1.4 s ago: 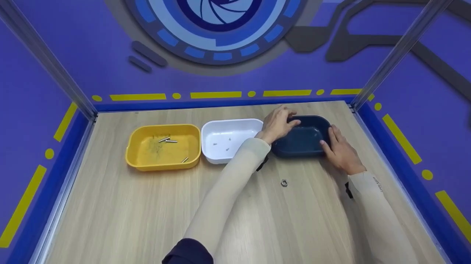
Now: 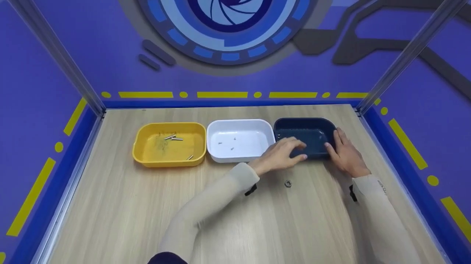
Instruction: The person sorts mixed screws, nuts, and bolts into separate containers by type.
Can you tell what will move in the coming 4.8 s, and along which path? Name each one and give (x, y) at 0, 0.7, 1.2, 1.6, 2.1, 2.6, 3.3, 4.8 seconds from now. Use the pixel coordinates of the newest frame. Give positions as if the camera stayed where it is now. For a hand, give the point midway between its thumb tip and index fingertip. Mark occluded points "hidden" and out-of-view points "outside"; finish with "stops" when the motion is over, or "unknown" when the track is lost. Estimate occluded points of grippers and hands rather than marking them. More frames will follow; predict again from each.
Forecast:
metal hex nut: (288, 184) (287, 184) (287, 183) (288, 184) (289, 183) (291, 180) (298, 171) (307, 134)
left hand: (308, 154) (294, 179) (292, 187) (293, 187) (293, 187) (294, 185) (301, 175) (311, 138)

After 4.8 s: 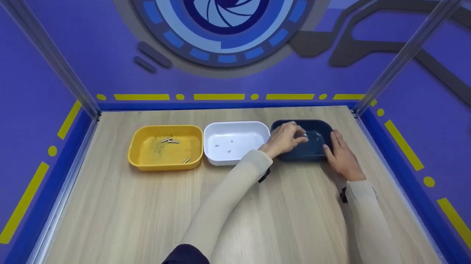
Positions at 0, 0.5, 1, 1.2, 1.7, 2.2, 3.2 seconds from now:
metal hex nut: (305, 136) (309, 126) hidden hidden hidden hidden hidden
left hand: (309, 140) (313, 132) (314, 127) (314, 127) (311, 131) (311, 143) (292, 159)

